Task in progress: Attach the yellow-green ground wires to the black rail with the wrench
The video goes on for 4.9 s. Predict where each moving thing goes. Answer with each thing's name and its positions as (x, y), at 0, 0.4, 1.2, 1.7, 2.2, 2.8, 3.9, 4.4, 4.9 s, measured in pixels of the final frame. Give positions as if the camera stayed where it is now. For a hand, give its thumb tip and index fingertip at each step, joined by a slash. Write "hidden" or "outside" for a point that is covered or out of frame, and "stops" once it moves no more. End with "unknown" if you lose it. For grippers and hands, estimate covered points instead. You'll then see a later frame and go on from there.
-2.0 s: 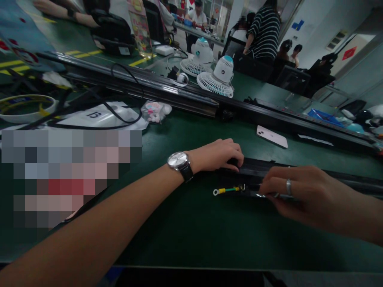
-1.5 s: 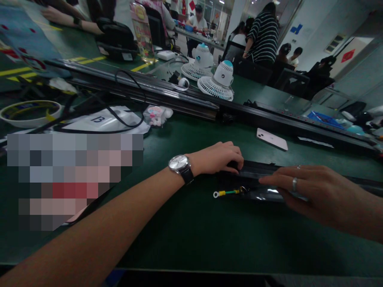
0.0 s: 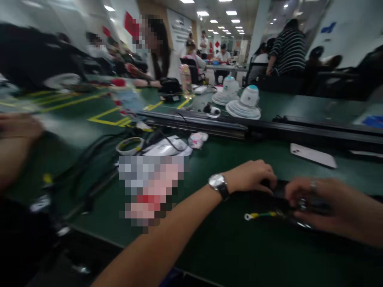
small silver wrench: (299, 206) (309, 198) (308, 192) (306, 193) (304, 189) (295, 182) (278, 192) (283, 169) (296, 178)
left hand: (274, 196)/(277, 193) (271, 189)/(275, 187) (268, 182)/(279, 186) (267, 182)/(278, 187) (271, 183)/(277, 188) (271, 184)/(278, 188) (268, 185)/(274, 187) (264, 174)/(268, 170) (281, 181)/(281, 182)
right hand: (299, 210)/(291, 212) (311, 201)/(306, 202) (309, 192)/(307, 193) (307, 193)/(303, 193) (304, 191)/(298, 194) (295, 187)/(290, 194) (286, 198)/(284, 206) (286, 178)/(286, 183) (296, 188)/(291, 193)

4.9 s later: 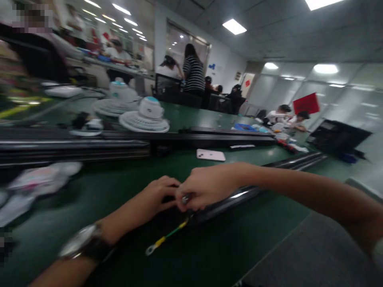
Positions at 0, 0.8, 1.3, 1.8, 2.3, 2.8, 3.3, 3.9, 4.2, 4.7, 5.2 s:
small silver wrench: (186, 200) (199, 214) (202, 211) (201, 215) (201, 217) (203, 214) (205, 212) (194, 214) (192, 215) (195, 211) (178, 204)
left hand: (182, 206)/(183, 206) (174, 212)/(179, 212) (173, 213)/(178, 213) (174, 213)/(175, 215) unknown
right hand: (187, 211)/(183, 219) (197, 227)/(194, 228) (197, 219)/(196, 223) (194, 224)/(193, 227) (194, 225)/(191, 229) (197, 223)/(190, 226) (204, 218)/(194, 225) (197, 217)/(189, 228) (195, 219)/(187, 230) (194, 216)/(187, 225) (192, 212)/(183, 210)

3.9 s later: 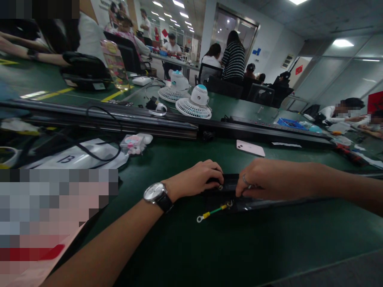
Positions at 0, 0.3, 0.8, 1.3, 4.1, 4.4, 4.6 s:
small silver wrench: (244, 191) (242, 191) (245, 188) (230, 178) hidden (223, 189) (221, 187)
left hand: (219, 187)/(223, 187) (219, 187)/(223, 187) (219, 186)/(223, 185) (215, 177)/(222, 179) (218, 186)/(223, 186) (218, 186)/(222, 186) (216, 185)/(220, 185)
right hand: (247, 194)/(238, 201) (245, 195)/(237, 203) (243, 193)/(236, 198) (242, 188)/(233, 184) unknown

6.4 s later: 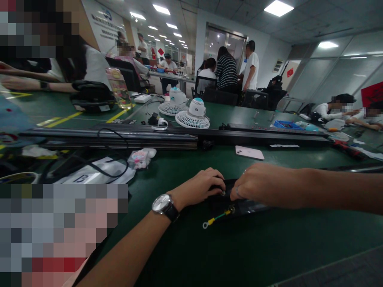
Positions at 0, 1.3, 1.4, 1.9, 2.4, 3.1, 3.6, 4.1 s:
small silver wrench: (233, 201) (236, 202) (237, 202) (244, 196) (247, 197) (251, 178) stops
left hand: (223, 193)/(228, 192) (224, 196)/(227, 191) (226, 195)/(228, 191) (222, 195)/(224, 190) (219, 197)/(221, 192) (218, 184)/(220, 186) stops
right hand: (246, 197)/(238, 205) (246, 192)/(240, 202) (247, 192)/(243, 201) (256, 188)/(250, 198) (252, 210)/(247, 207) (250, 185)/(246, 186) (252, 185)/(244, 184) (252, 186)/(244, 182)

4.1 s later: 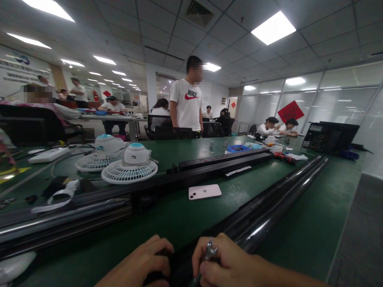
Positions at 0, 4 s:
left hand: outside (155, 286)/(166, 285)

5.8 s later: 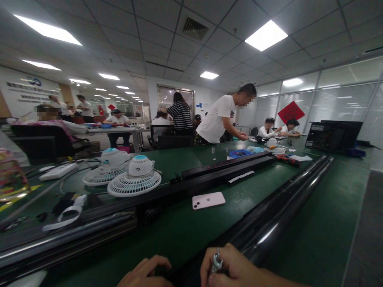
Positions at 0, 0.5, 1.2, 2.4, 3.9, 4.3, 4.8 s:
small silver wrench: (215, 266) (214, 273) (209, 280) (211, 280) outside outside outside

